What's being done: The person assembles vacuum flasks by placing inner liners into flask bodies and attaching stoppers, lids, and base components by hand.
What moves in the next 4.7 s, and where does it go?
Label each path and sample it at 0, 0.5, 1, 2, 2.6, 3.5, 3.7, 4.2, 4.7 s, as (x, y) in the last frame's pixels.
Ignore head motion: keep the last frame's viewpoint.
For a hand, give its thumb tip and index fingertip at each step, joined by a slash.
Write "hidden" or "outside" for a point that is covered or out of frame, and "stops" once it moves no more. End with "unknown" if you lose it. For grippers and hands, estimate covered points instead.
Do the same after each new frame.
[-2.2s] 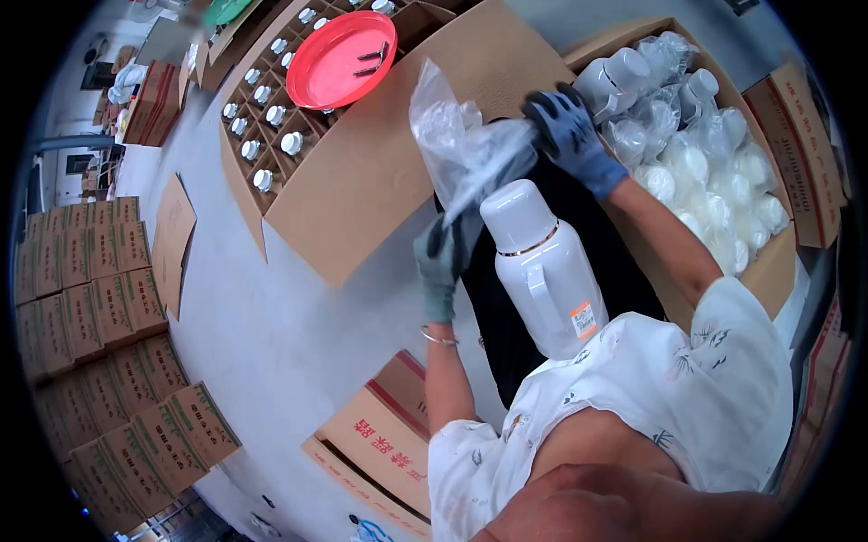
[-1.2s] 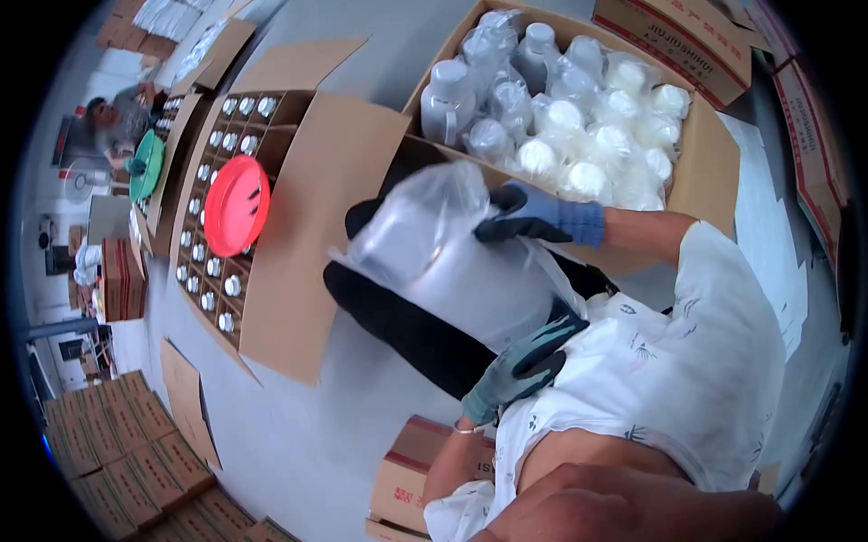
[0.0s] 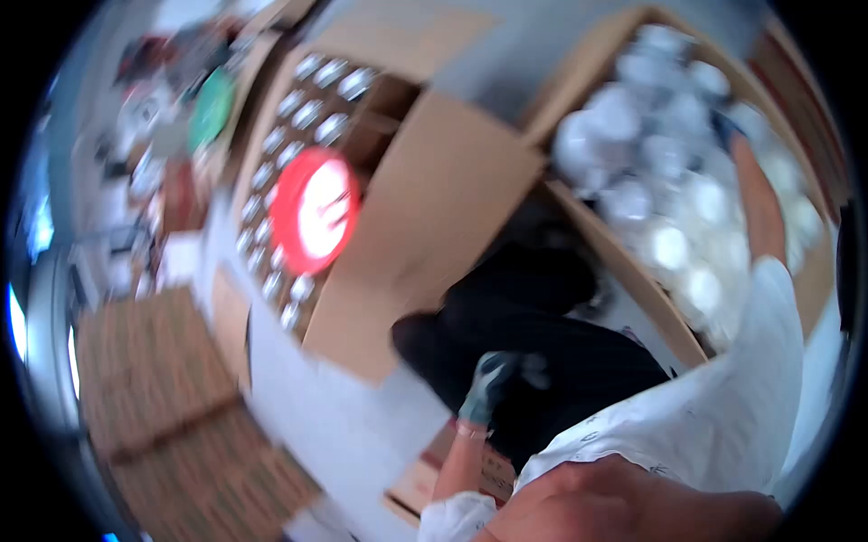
white flask body with handle: (708, 102) (726, 60) (496, 410) (539, 440) (509, 362) (521, 399) (521, 397) (515, 419) (506, 409)
white cup lid: (708, 79) (695, 1) (458, 337) (651, 188) (707, 174) stops
round white flask base: hidden hidden hidden hidden (551, 162) (524, 307) (520, 304) (516, 327) (463, 267)
left hand: (512, 357)/(538, 361) (522, 357)/(532, 330) (414, 476)/(422, 371) (522, 438)/(527, 412) (468, 422)/(449, 397) (435, 403)/(440, 380) (430, 405)/(433, 381) (471, 436)/(424, 386) (456, 405)/(394, 376)
right hand: (704, 92)/(703, 94) (737, 55)/(736, 46) (526, 481)/(491, 474) (635, 241)/(652, 189) (562, 310)/(507, 315) (503, 399)/(484, 387) (501, 416)/(479, 402) (460, 452)/(407, 445) (413, 380)/(387, 348)

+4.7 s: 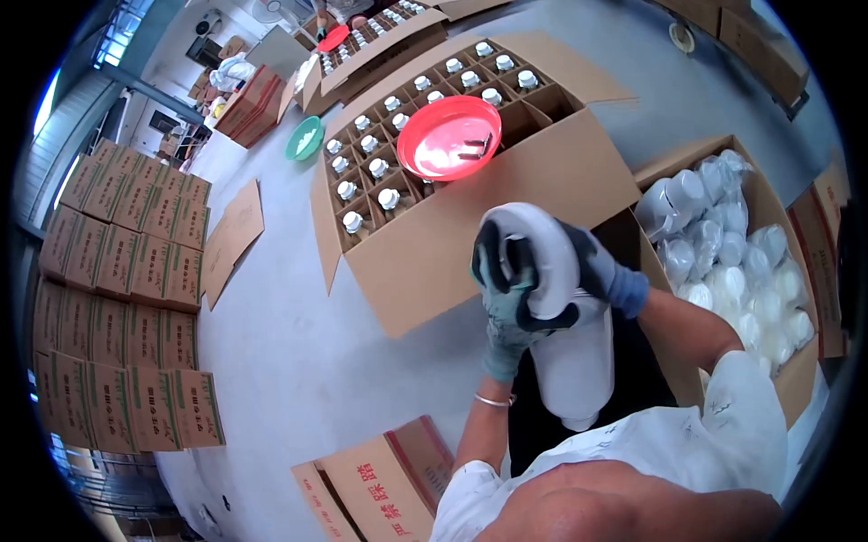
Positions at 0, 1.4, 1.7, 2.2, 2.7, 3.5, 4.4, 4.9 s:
white flask body with handle: (572, 359) (567, 347) (575, 355) (575, 355) (519, 377) (523, 331) (579, 360) (582, 361)
round white flask base: (532, 257) (699, 256) (699, 256) (699, 256) (699, 256) (699, 256) (698, 255) (604, 220)
silver glass liner: hidden (512, 57) (547, 152) (545, 278) (548, 281) (551, 284) (579, 322) (582, 349)
left hand: (565, 308)/(535, 248) (527, 242)/(542, 224) (537, 221)/(486, 179) (524, 276)/(491, 225) (509, 401)/(487, 373) (519, 377)/(509, 355) (583, 328)/(575, 314) (626, 266)/(599, 218)
right hand: (545, 263)/(527, 230) (524, 46)/(517, 21) (615, 125)/(598, 122) (602, 263)/(592, 245) (584, 400)/(572, 322) (582, 338)/(580, 260) (695, 263)/(704, 235) (614, 246)/(616, 207)

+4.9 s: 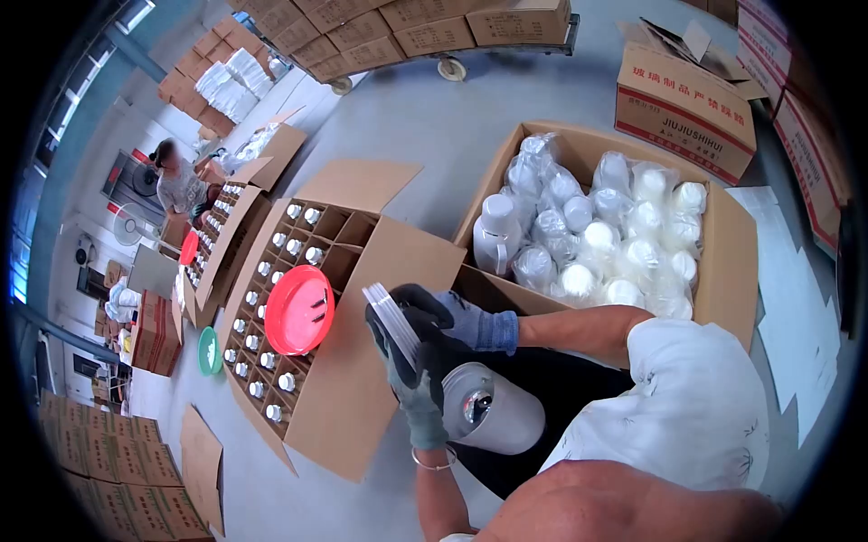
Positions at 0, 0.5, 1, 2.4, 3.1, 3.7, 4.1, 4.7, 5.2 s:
white flask body with handle: (496, 411) (496, 411) (496, 411) (500, 420) (545, 416) (518, 375) (446, 351) (409, 435) (410, 430)
round white flask base: (393, 325) (381, 358) (377, 358) (468, 410) (547, 372) (541, 341) (468, 320) (378, 401) (379, 399)
small metal wrench: (320, 308) (320, 308) (320, 308) (320, 308) (320, 308) (320, 308) (320, 308) (311, 310) (292, 301)
left hand: (425, 347)/(397, 322) (386, 388)/(369, 345) (342, 385)/(360, 347) (484, 433)/(450, 397) (493, 434)/(492, 419) (477, 400)/(474, 378) (413, 389)/(407, 367) (371, 454)/(367, 442) (363, 450)/(366, 436)
right hand: (413, 337)/(398, 308) (400, 359)/(373, 335) (382, 352)/(356, 346) (442, 403)/(429, 408) (539, 382)/(515, 360) (511, 326)/(492, 335) (449, 327)/(427, 301) (316, 316)/(306, 310) (293, 313)/(287, 309)

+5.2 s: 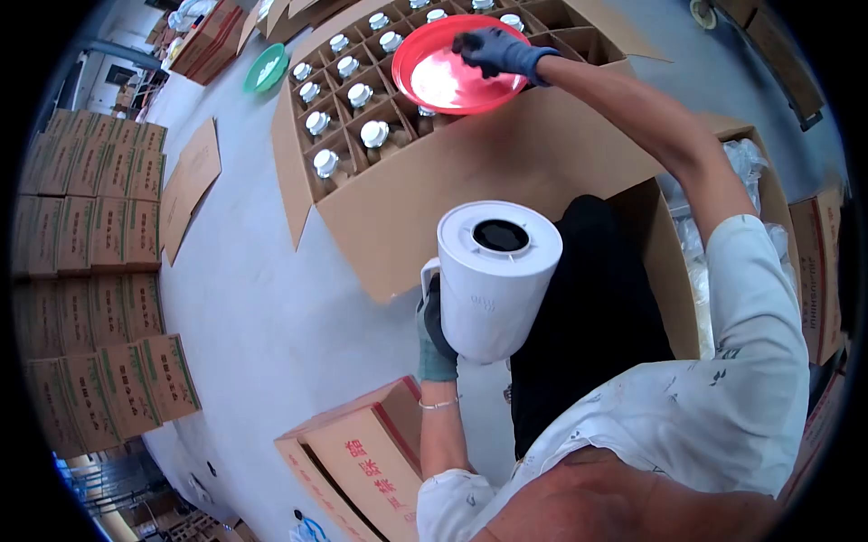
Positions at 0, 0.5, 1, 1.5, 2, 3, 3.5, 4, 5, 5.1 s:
white flask body with handle: (492, 290) (501, 287) (537, 287) (498, 285) (516, 293) (618, 365) (609, 367) stops
round white flask base: (499, 237) (519, 249) (603, 253) (515, 243) (560, 253) hidden hidden hidden hidden hidden
small metal wrench: (464, 47) (556, 260) (595, 240) (573, 255) (578, 261) (498, 64) stops
clear plastic bag: hidden hidden hidden hidden hidden (738, 185) (733, 182) (775, 170) (662, 218) (635, 202)
left hand: (435, 287)/(447, 268) (452, 272)/(465, 259) (487, 328)/(489, 305) (433, 288)/(447, 268) (439, 309)/(444, 288) (622, 364)/(602, 315) (561, 354)/(545, 311) (623, 205)/(615, 153) (589, 148)/(594, 140) (522, 127)/(546, 123)
right hand: (461, 60)/(448, 52) (586, 258)/(555, 245) (589, 219)/(572, 221) (601, 257)/(578, 251) (569, 238)/(559, 228) (693, 184)/(703, 149) (697, 175)/(716, 159) (756, 100)/(740, 83) (644, 135)/(624, 113) (670, 141)/(651, 111)

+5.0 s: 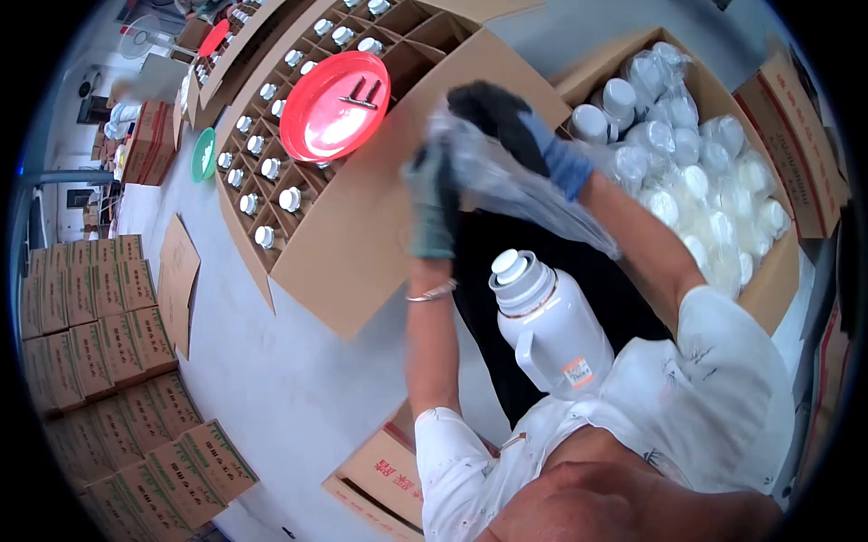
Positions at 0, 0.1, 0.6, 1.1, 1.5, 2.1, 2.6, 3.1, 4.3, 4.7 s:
white cup lid: (685, 144) (685, 144) (685, 144) (685, 144) (685, 144) (685, 144) (681, 141) (530, 283) stops
clear plastic bag: (515, 183) (489, 178) (431, 174) (459, 240) (501, 326) (396, 286) (456, 282) (430, 301) (467, 293) (537, 353)
left hand: (440, 145)/(449, 131) (377, 155)/(400, 138) (374, 241)/(373, 187) (410, 268)/(421, 239) (494, 379)/(489, 351) (369, 290)/(353, 275) (405, 332)/(395, 309) (387, 323)/(370, 312) (470, 329)/(454, 305) (504, 425)/(491, 398)
right hand: (484, 106)/(462, 94) (503, 100)/(475, 81) (475, 144)/(475, 130) (529, 161)/(521, 140) (590, 301)/(591, 288) (634, 146)/(642, 122) (677, 129)/(701, 133) (516, 295)/(485, 275) (542, 234)/(525, 217) (635, 378)/(623, 367)

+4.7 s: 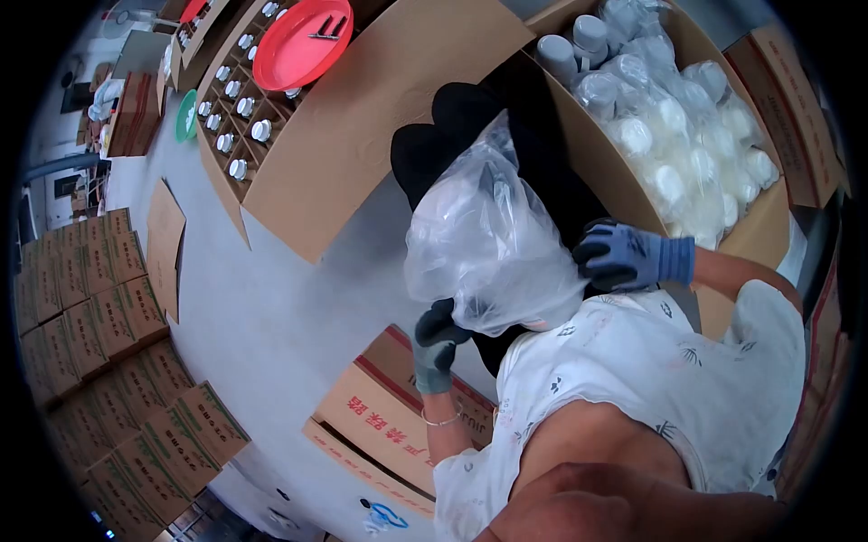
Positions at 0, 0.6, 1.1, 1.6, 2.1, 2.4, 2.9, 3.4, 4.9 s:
white flask body with handle: (499, 257) (542, 233) (698, 33) (675, 53) (672, 36) hidden hidden hidden hidden
white cup lid: (454, 217) (467, 182) hidden hidden hidden hidden hidden hidden hidden
clear plastic bag: (486, 244) (552, 203) (699, 13) (676, 38) (679, 31) hidden hidden hidden hidden
white flask body with handle: (589, 53) (589, 53) (589, 53) (589, 53) (585, 41) outside (483, 245) (426, 174) (491, 210)
white cup lid: (590, 31) (590, 31) (590, 31) (590, 31) (586, 22) outside (575, 9) (635, 100) (635, 100)
left hand: (462, 339)/(447, 307) (582, 335)/(597, 315) (535, 178)/(537, 160) (503, 139)/(518, 148) (496, 141)/(511, 143) (508, 133)/(483, 98) (473, 206)/(463, 180) (460, 202)/(452, 175) (385, 209)/(380, 176)
right hand: (604, 290)/(590, 275) (549, 209)/(560, 195) (694, 15)/(699, 15) (673, 61)/(681, 58) (585, 34)/(576, 1) outside (612, 48)/outside (539, 98)/(519, 81) (512, 135)/(486, 113)

